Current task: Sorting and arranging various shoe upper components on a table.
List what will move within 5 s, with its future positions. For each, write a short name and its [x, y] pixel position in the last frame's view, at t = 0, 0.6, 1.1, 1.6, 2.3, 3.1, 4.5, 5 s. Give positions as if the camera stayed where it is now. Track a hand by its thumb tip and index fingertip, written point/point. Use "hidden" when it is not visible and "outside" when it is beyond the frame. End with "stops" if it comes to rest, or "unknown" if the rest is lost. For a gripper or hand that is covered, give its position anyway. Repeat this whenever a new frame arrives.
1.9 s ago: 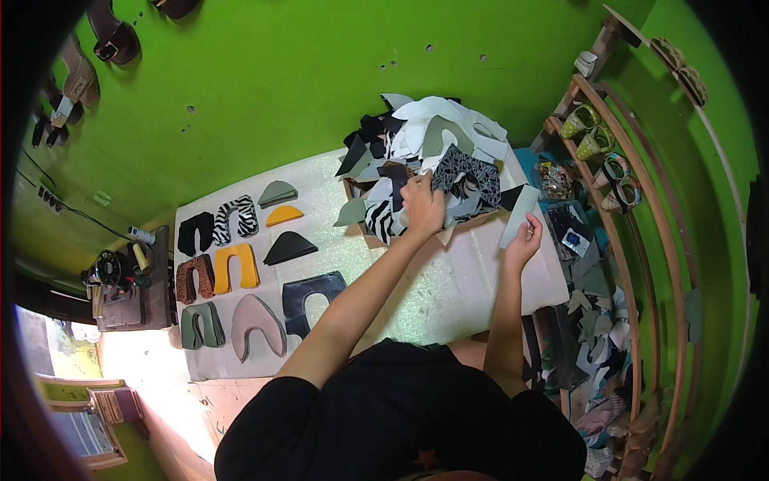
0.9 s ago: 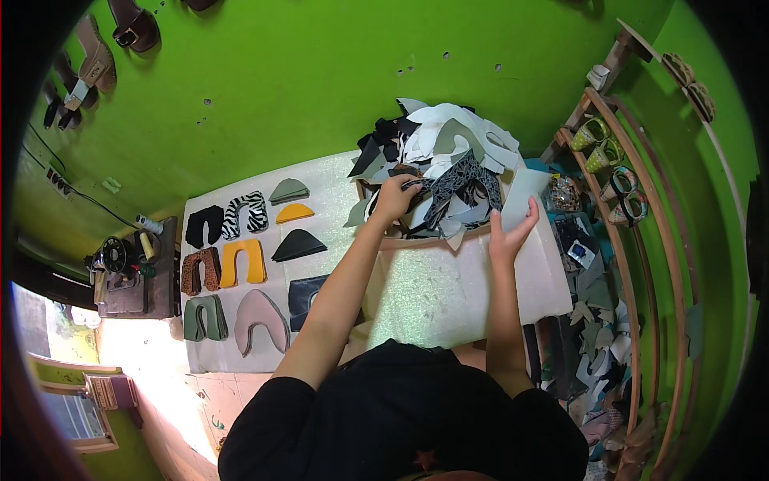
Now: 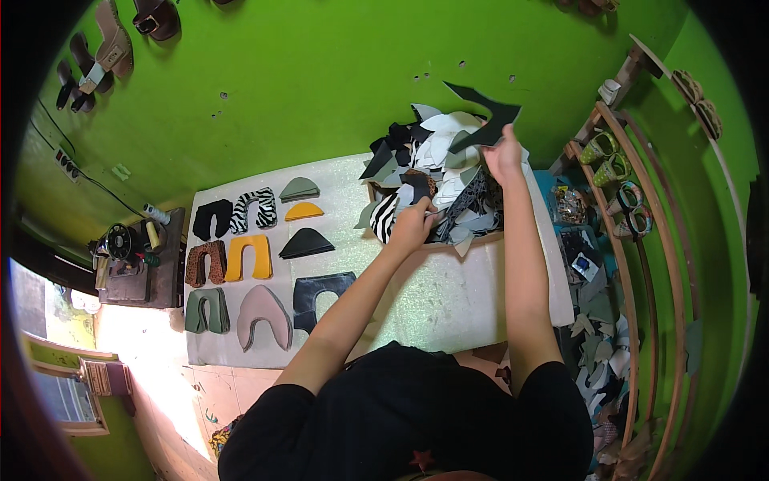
black U-shaped upper with grey backing: [490, 120] [461, 137] stops
black web-patterned upper pieces: [471, 195] [451, 208] [451, 179] [463, 167] [456, 145] [435, 179] [376, 241] [340, 263]
black web-patterned upper piece: hidden [475, 197] [514, 180] [515, 180] [511, 202] hidden hidden hidden
left hand: [437, 216]/[432, 210] [442, 211]/[441, 204] [451, 176]/[451, 175] [460, 141]/[458, 139] [430, 139]/[425, 138] [411, 177]/[430, 174] [344, 277]/[391, 246] [306, 255]/[353, 252]
right hand: [511, 123]/[491, 119] [487, 195]/[489, 180] [526, 174]/[528, 171] [535, 173]/[536, 165] [540, 171]/[537, 158] [461, 157]/[460, 150] [436, 219]/[432, 206] [403, 261]/[388, 246]

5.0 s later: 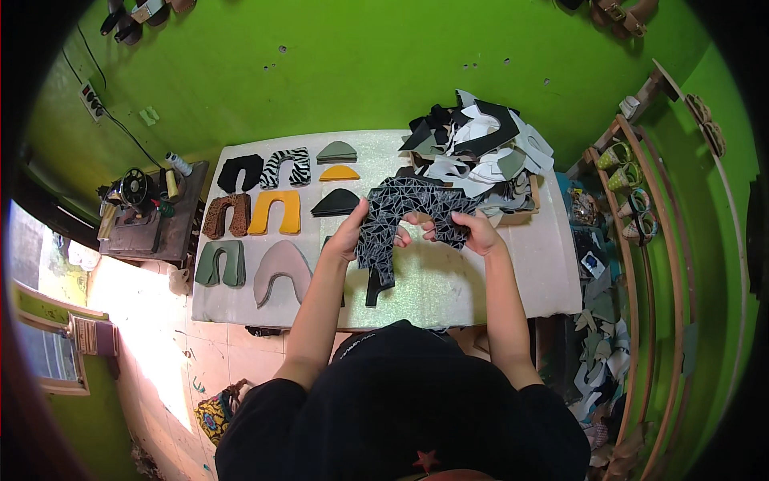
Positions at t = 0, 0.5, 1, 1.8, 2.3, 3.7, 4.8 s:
black web-patterned upper pieces: [399, 207] [385, 220] [382, 224] [392, 225] [409, 243] [424, 253] [434, 250]
left hand: [362, 198]/[405, 204] [363, 208]/[401, 210] [350, 211]/[390, 210] [379, 233]/[394, 221] [394, 256]/[410, 241] [401, 268]/[408, 252] [414, 267]/[422, 248]
right hand: [450, 219]/[435, 206] [409, 227]/[420, 192] [414, 228]/[428, 203] [417, 231]/[431, 202] [450, 239]/[437, 240] [458, 252]/[466, 243] [456, 256]/[456, 245]

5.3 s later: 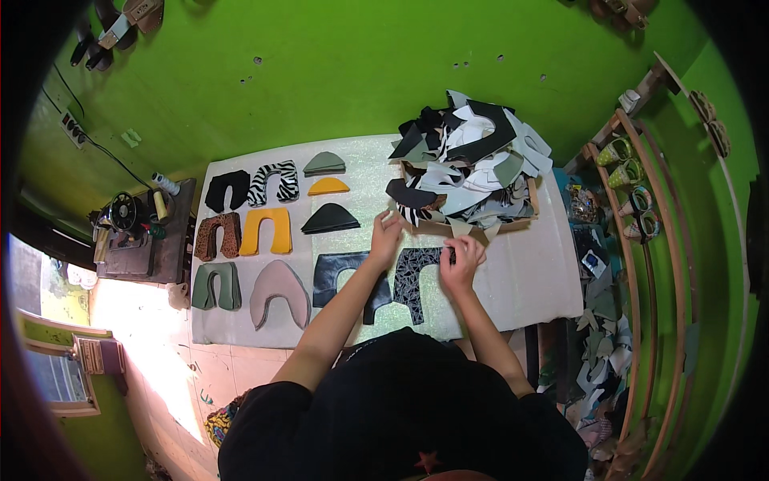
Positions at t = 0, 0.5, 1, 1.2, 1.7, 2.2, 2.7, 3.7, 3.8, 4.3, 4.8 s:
dark piece with leopard print: [410, 194] [416, 190] [440, 184] [462, 189] [491, 188] [467, 150] [452, 150] stops
green toe cap pieces: hidden hidden hidden hidden hidden [418, 176] [418, 174] [377, 221] [377, 222] [368, 221] [364, 221]
zebra-print toe cap: [411, 214] [415, 205] [418, 195] [417, 193] [424, 157] [428, 183] stops
left hand: [402, 223]/[391, 211] [407, 192]/[401, 179] [410, 199]/[406, 183] [408, 200]/[402, 181] [411, 169]/[408, 154] [415, 183]/[411, 169] [405, 180]/[410, 174] [364, 230]/[372, 219] [362, 232]/[371, 220] [351, 234]/[359, 218] [349, 231]/[358, 221]
right hand: [446, 250]/[448, 244] [411, 201]/[415, 188] [448, 178]/[448, 175] [473, 178]/[475, 170] [499, 184]/[515, 175] [472, 143]/[483, 127] [428, 184]/[432, 165] [419, 211]/[421, 204] [397, 222]/[394, 214] [370, 238]/[362, 229] [374, 220]/[380, 204]

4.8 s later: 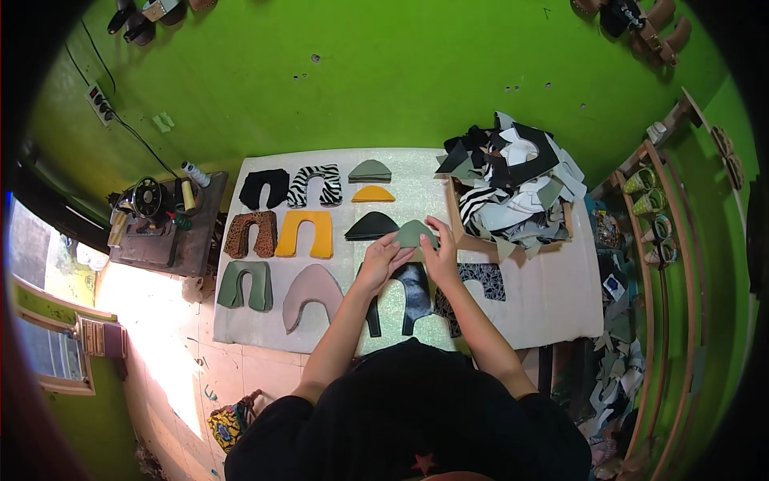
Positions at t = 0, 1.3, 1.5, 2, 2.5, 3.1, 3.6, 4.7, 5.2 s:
dark piece with leopard print: [497, 172] [497, 172] [497, 172] [493, 166] [484, 160] [492, 164] [501, 168] [496, 174] [496, 174]
green toe cap pieces: [415, 233] [372, 175] [375, 175] hidden hidden hidden hidden hidden hidden
zebra-print toe cap: [475, 201] [475, 201] [475, 201] [475, 201] [474, 198] [469, 195] [447, 185] [414, 213] [402, 228]
left hand: [399, 242]/[406, 232] [356, 189]/[355, 170] [364, 188]/[363, 172] [467, 209]/[461, 192] [471, 216]/[457, 194] [461, 195]/[452, 194] [439, 197]/[439, 178] [406, 206]/[420, 202] [394, 234]/[401, 224]
right hand: [425, 233]/[431, 218] [384, 190]/[393, 174] [389, 190]/[398, 171] [490, 180]/[486, 175] [490, 172]/[489, 167] [495, 169]/[494, 166] [481, 170]/[482, 169] [423, 211]/[421, 194] [415, 232]/[415, 223]

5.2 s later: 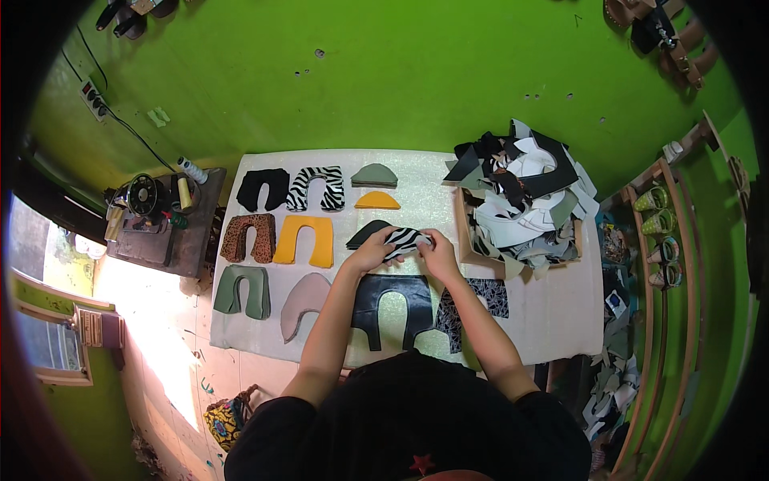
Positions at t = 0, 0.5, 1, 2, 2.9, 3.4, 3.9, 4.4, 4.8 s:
zebra-print toe cap: [406, 240] [423, 231] [426, 239] [418, 215] [419, 192] [418, 186] [414, 184] stops
stack of black toe caps: [367, 234] [382, 236] [385, 240] [371, 240] stops
left hand: [398, 245]/[405, 234] [366, 249]/[373, 216] [369, 254]/[380, 221] [357, 256]/[372, 216] [373, 191]/[384, 169] [370, 192]/[382, 172] [368, 193]/[380, 173] [367, 193]/[377, 175] [360, 194]/[374, 169]
right hand: [420, 243]/[420, 233] [438, 237]/[441, 233] [439, 246]/[443, 243] [432, 220]/[437, 216] [434, 197]/[438, 195] [433, 191]/[440, 187] [430, 190]/[437, 185] [426, 192]/[435, 185] [423, 192]/[434, 183]

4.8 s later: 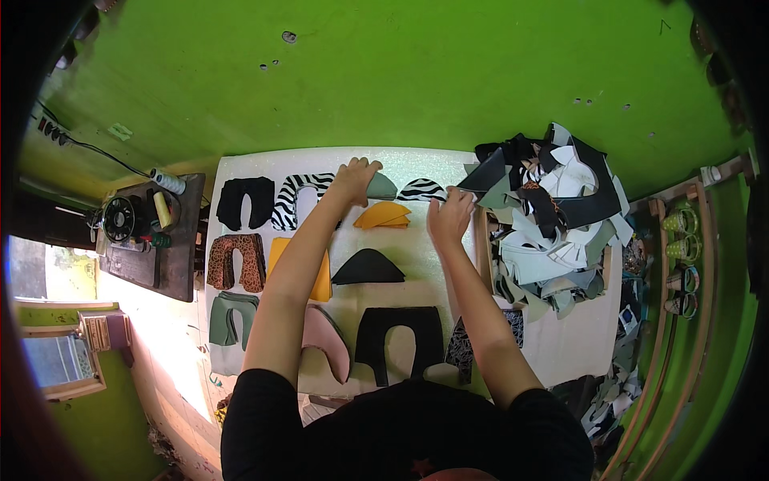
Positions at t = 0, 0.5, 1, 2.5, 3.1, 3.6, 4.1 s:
stack of yellow toe caps: [383, 215] [385, 217] [381, 217] [372, 221] [373, 220] [371, 223] [363, 224]
left hand: [362, 200]/[377, 170] [367, 231]/[363, 215] [358, 218]/[360, 213] [336, 209]/[317, 199] [323, 203]/[305, 198] [243, 212]/[222, 199] [235, 212]/[219, 198]
right hand: [437, 200]/[450, 189] [399, 231]/[407, 211] [396, 225]/[399, 213] [393, 237]/[397, 216] [393, 238]/[398, 217] [388, 236]/[397, 213] [344, 237]/[351, 211]

